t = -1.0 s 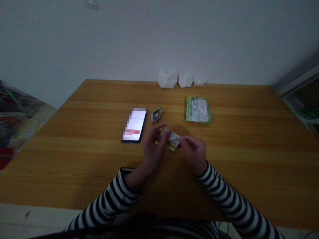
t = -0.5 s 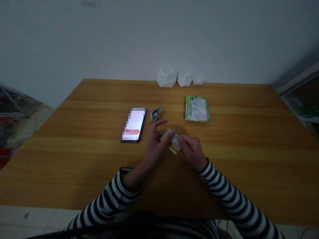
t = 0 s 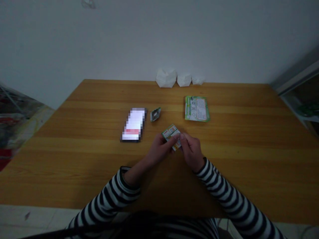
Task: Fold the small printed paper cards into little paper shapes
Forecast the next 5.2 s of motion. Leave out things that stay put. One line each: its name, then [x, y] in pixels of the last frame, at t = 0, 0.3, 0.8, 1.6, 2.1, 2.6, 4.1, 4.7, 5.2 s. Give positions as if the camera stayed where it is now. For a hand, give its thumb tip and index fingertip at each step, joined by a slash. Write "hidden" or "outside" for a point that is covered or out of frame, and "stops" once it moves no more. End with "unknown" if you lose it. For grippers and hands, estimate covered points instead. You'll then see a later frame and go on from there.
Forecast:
small printed paper card: [173, 137] [174, 138] [178, 136] [170, 141] [177, 133] [179, 135] [178, 134] [181, 136] [176, 134]
left hand: [180, 136]/[177, 142] [174, 131]/[175, 146] [175, 131]/[180, 142] [172, 138]/[175, 137] [175, 134]/[182, 128] [176, 135]/[181, 131] [176, 134]/[175, 121] [175, 134]/[176, 124] [165, 125]/[169, 117]
right hand: [180, 136]/[180, 146] [180, 136]/[180, 146] [177, 141]/[177, 145] [174, 147]/[168, 148] [179, 137]/[178, 139] [178, 135]/[177, 139] [180, 132]/[183, 138] [174, 136]/[172, 143] [176, 138]/[172, 130]

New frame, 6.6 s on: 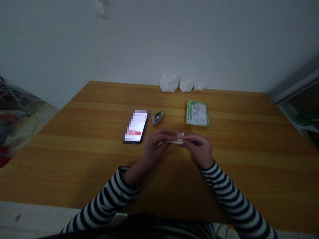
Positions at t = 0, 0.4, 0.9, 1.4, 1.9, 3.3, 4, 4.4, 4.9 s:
small printed paper card: [178, 139] [181, 138] [181, 134] [179, 134] [177, 134] [184, 148] [176, 133] [175, 134] [175, 135]
left hand: [174, 139]/[178, 141] [175, 140]/[179, 139] [177, 138]/[176, 138] [176, 135]/[170, 138] [176, 135]/[173, 131] [187, 155]/[186, 146] [177, 137]/[173, 138] [177, 138]/[171, 142] [175, 134]/[168, 128]
right hand: [181, 142]/[180, 138] [184, 142]/[183, 140] [183, 139]/[184, 141] [181, 135]/[184, 137] [177, 138]/[177, 132] [180, 144]/[179, 133] [183, 140]/[180, 137] [179, 139]/[184, 143] [180, 136]/[186, 133]

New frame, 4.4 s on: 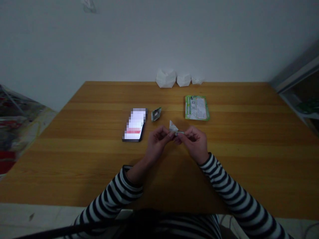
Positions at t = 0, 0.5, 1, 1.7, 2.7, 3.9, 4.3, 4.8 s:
small printed paper card: [174, 129] [173, 131] [175, 132] [174, 138] [174, 138] [175, 131] stops
left hand: [176, 134]/[170, 138] [173, 129]/[166, 124] [170, 127]/[174, 124] [175, 130]/[174, 137] [174, 131]/[175, 136] [178, 138]/[175, 131] [177, 135]/[174, 127] [177, 135]/[174, 126]
right hand: [178, 135]/[183, 139] [179, 131]/[185, 129] [180, 132]/[177, 129] [178, 135]/[177, 134] [177, 134]/[176, 133] [179, 139]/[177, 126] [180, 137]/[179, 125] [180, 137]/[179, 124]

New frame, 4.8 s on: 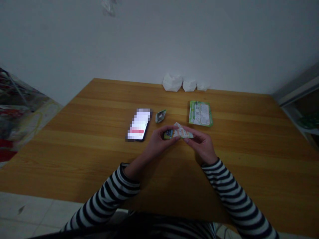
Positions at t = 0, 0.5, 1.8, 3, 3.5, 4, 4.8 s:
left hand: [181, 138]/[178, 129] [182, 140]/[179, 130] [181, 141]/[183, 134] [179, 137]/[177, 126] [177, 137]/[179, 130] [179, 141]/[180, 132] [174, 136]/[176, 135]
right hand: [184, 141]/[184, 128] [185, 139]/[183, 131] [183, 137]/[183, 138] [187, 135]/[184, 127] [184, 139]/[183, 135] [183, 144]/[180, 136] [182, 138]/[181, 137]

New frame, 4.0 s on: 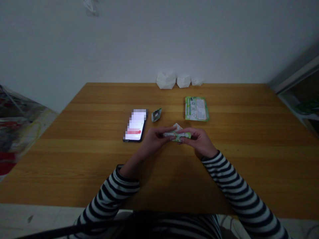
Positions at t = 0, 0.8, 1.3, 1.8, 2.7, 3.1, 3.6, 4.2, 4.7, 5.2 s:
small printed paper card: [177, 133] [177, 134] [179, 135] [181, 137] [179, 134] [178, 134] [177, 131] [171, 135] [170, 135] [174, 132]
left hand: [176, 139]/[177, 129] [172, 134]/[173, 132] [177, 138]/[179, 139] [178, 139]/[182, 139] [179, 134]/[182, 131] [178, 135]/[182, 131] [172, 135]/[175, 126] [170, 135]/[173, 124] [172, 135]/[173, 127] [172, 128]/[176, 125]
right hand: [180, 140]/[177, 133] [180, 135]/[178, 133] [182, 133]/[180, 135] [185, 129]/[181, 132] [181, 131]/[182, 123] [181, 131]/[182, 123] [175, 136]/[175, 122] [177, 139]/[169, 132] [177, 138]/[175, 124] [181, 135]/[175, 129]

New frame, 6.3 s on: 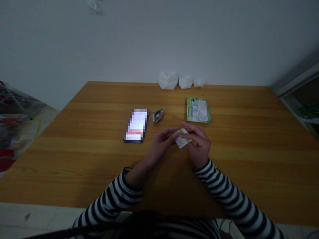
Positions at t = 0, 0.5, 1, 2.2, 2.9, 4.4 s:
small printed paper card: [183, 138] [178, 135] [172, 138] [182, 139] [177, 134] [180, 132]
left hand: [177, 133]/[180, 130] [177, 133]/[175, 128] [177, 134]/[174, 133] [187, 145]/[183, 140] [178, 135]/[178, 127] [178, 137]/[177, 131]
right hand: [186, 137]/[179, 137] [181, 136]/[179, 125] [178, 139]/[172, 129] [183, 131]/[180, 132] [178, 140]/[177, 132] [183, 136]/[186, 136]

